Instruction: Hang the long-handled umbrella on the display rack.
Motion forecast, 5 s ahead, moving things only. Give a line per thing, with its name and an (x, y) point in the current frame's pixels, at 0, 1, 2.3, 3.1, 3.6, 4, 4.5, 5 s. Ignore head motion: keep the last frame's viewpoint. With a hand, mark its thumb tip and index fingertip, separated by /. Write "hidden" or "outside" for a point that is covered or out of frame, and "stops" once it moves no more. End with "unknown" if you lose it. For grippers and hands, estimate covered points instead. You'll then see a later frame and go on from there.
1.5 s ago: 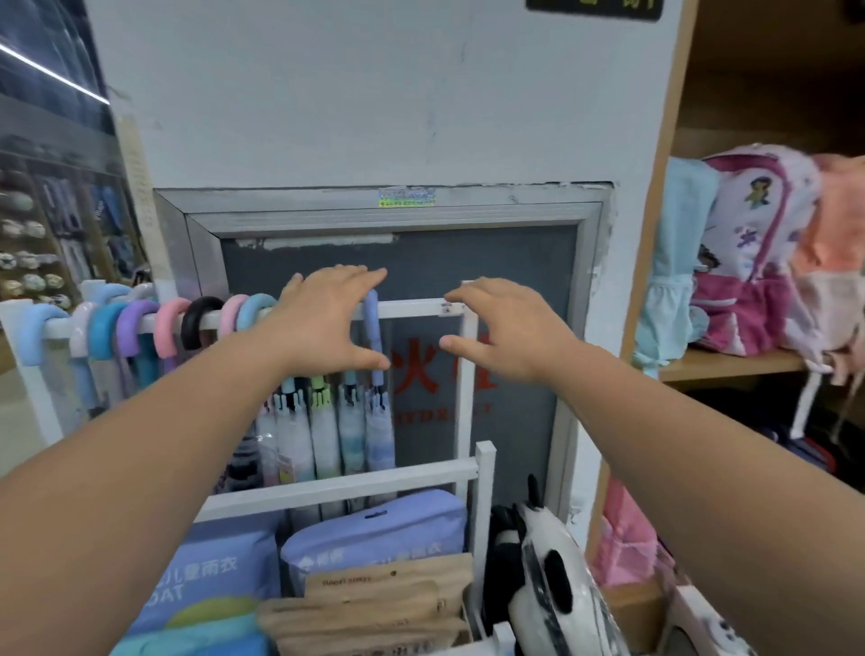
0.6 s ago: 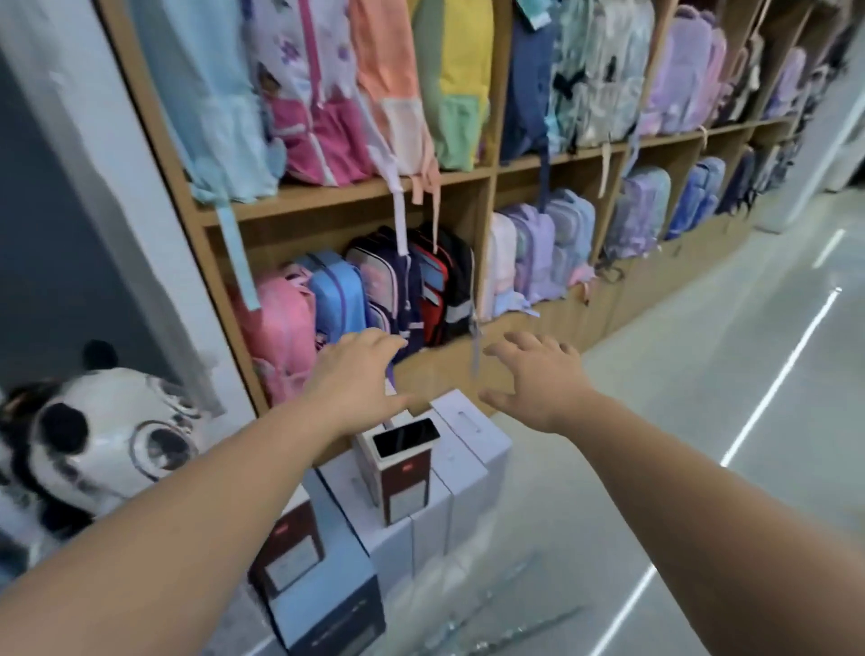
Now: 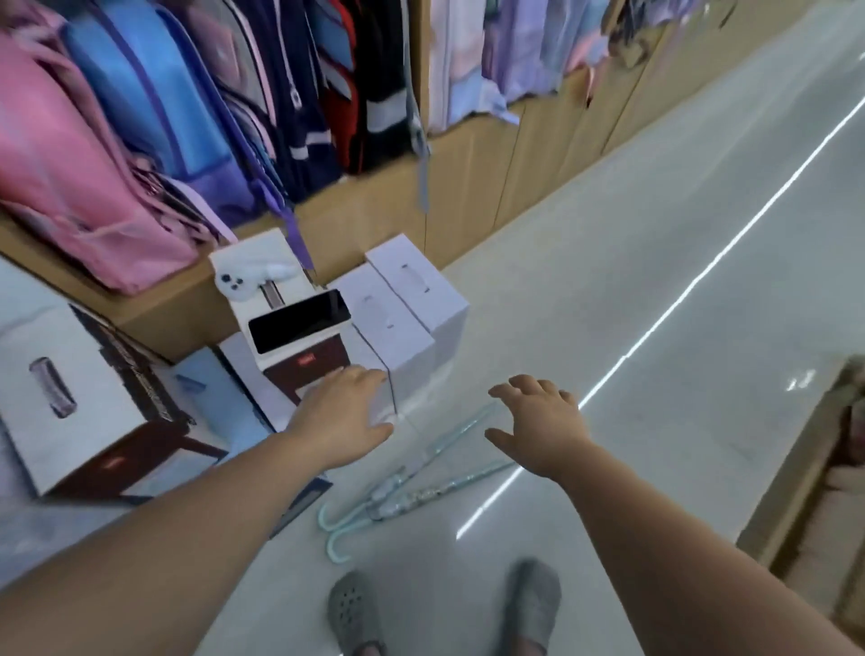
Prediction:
mint long-handled umbrella in plastic sleeve: (426, 495) (444, 483) (580, 416) outside hidden hidden hidden hidden
left hand: (396, 422)/(384, 369) (426, 505)/(420, 486) (541, 430)/(532, 399) (669, 146)/outside unknown
right hand: (486, 428)/(492, 386) (455, 486)/(454, 474) (601, 426)/(597, 421) (716, 171)/(709, 167) (389, 57)/(299, 35) unknown

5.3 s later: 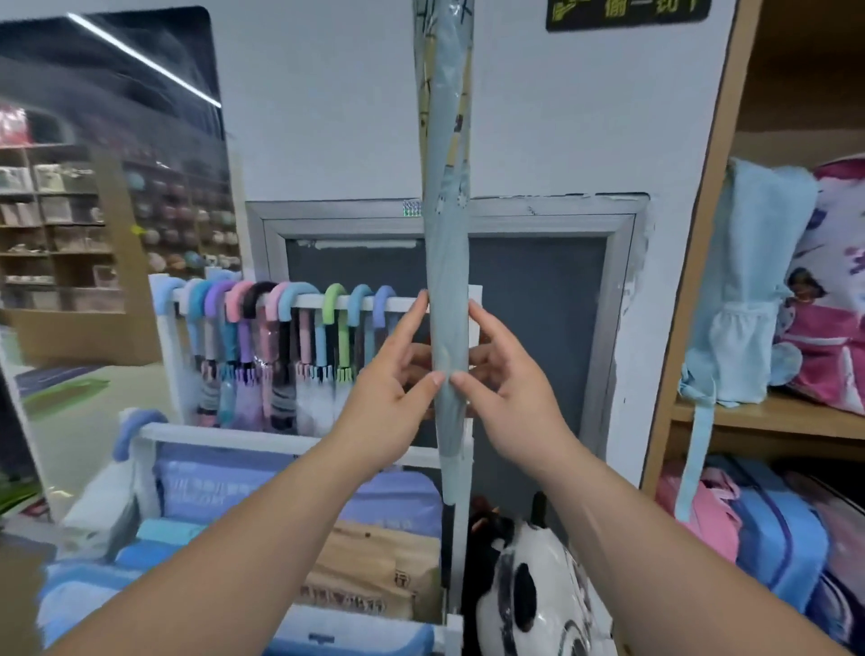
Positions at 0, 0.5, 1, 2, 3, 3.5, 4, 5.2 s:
mint long-handled umbrella in plastic sleeve: (445, 115) (369, 54) outside (392, 100) (406, 203) (409, 263) (403, 286) (395, 329)
left hand: (441, 368)/(429, 291) (396, 279)/(385, 208) (409, 186)/(404, 99) (414, 227)/(401, 167) (417, 231)/(402, 171) (413, 235)/(409, 196) (416, 253)/(414, 207) (420, 271)/(423, 228)
right hand: (456, 372)/(464, 299) (401, 277)/(408, 209) (426, 173)/(426, 101) (418, 257)/(428, 188) (416, 237)/(437, 182) (423, 248)/(439, 192) (430, 222)/(436, 189) (413, 164)/(426, 135)

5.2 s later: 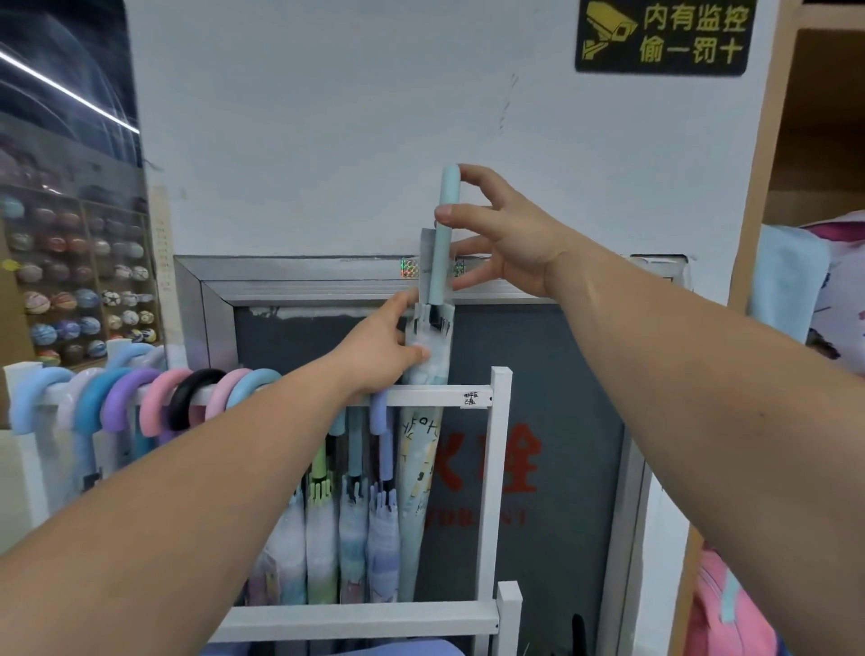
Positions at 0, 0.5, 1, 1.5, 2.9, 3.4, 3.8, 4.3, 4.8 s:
mint long-handled umbrella in plastic sleeve: (420, 453) (412, 545) (413, 580) (417, 562) stops
left hand: (427, 350)/(429, 294) (388, 428)/(392, 365) (367, 434)/(380, 366) (375, 447)/(368, 348) unknown
right hand: (434, 219)/(442, 182) (402, 358)/(407, 309) (394, 434)/(401, 370) (396, 433)/(415, 350) unknown

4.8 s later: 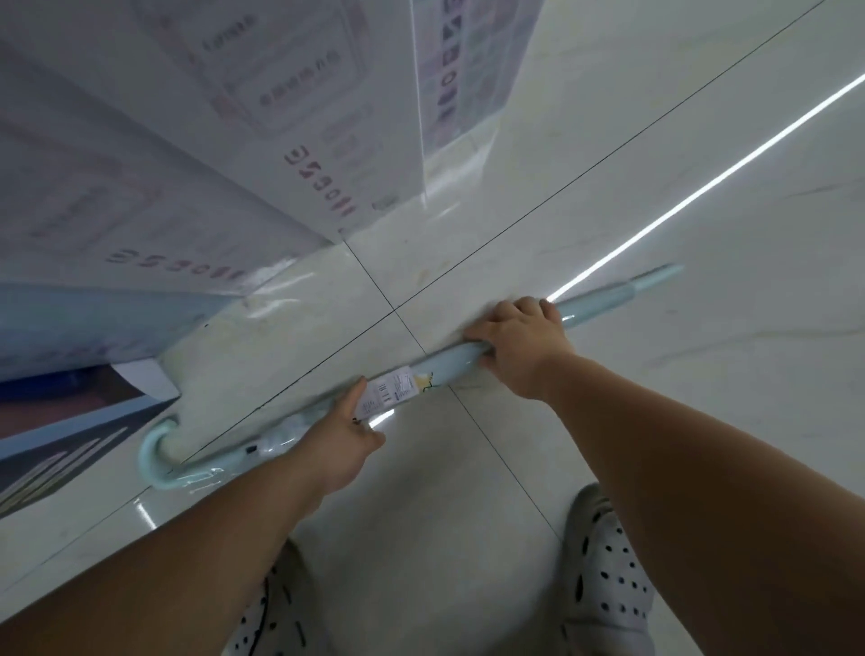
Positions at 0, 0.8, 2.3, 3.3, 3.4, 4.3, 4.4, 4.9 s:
mint long-handled umbrella in plastic sleeve: (424, 375) (574, 481) hidden hidden hidden hidden hidden hidden
left hand: (374, 427)/(363, 378) (636, 583)/(589, 480) unknown
right hand: (479, 351)/(464, 330) outside unknown

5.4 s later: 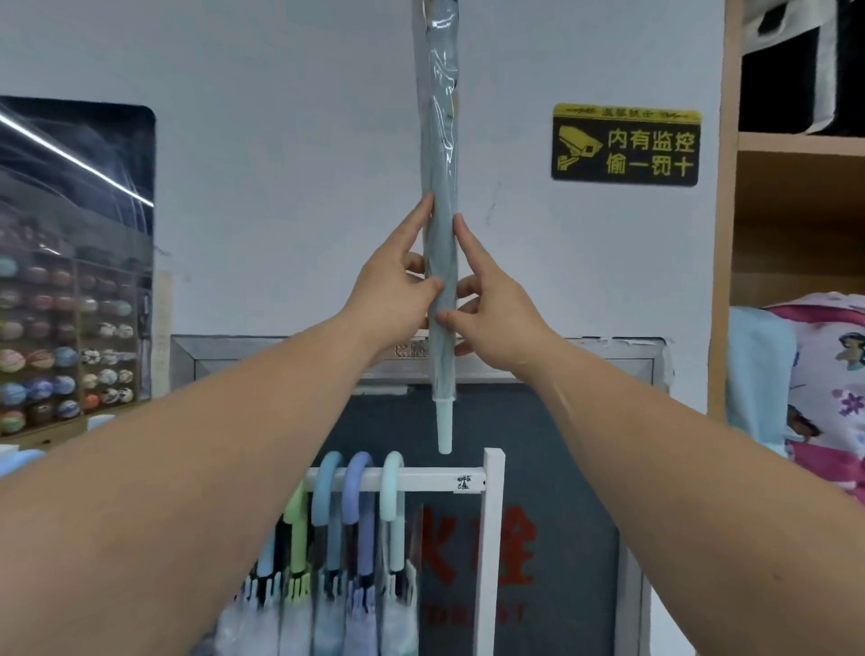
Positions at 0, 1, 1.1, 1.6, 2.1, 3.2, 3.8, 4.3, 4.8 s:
mint long-handled umbrella in plastic sleeve: (441, 81) (447, 279) (449, 295) (455, 362) (448, 421) (439, 581) (445, 596) (464, 643) outside
left hand: (434, 284)/(432, 192) (447, 370)/(427, 298) (453, 382)/(431, 308) (449, 379)/(432, 318) (450, 405)/(429, 333) (439, 410)/(448, 362) (447, 423)/(449, 387) (443, 429)/(448, 396) (405, 520)/(397, 440)
right hand: (441, 311)/(454, 212) (446, 381)/(461, 316) (451, 359)/(467, 298) (444, 392)/(478, 314) (449, 359)/(470, 294) (448, 423)/(446, 363) (469, 320)/(462, 308) (446, 397)/(446, 358) (440, 494)/(437, 435)

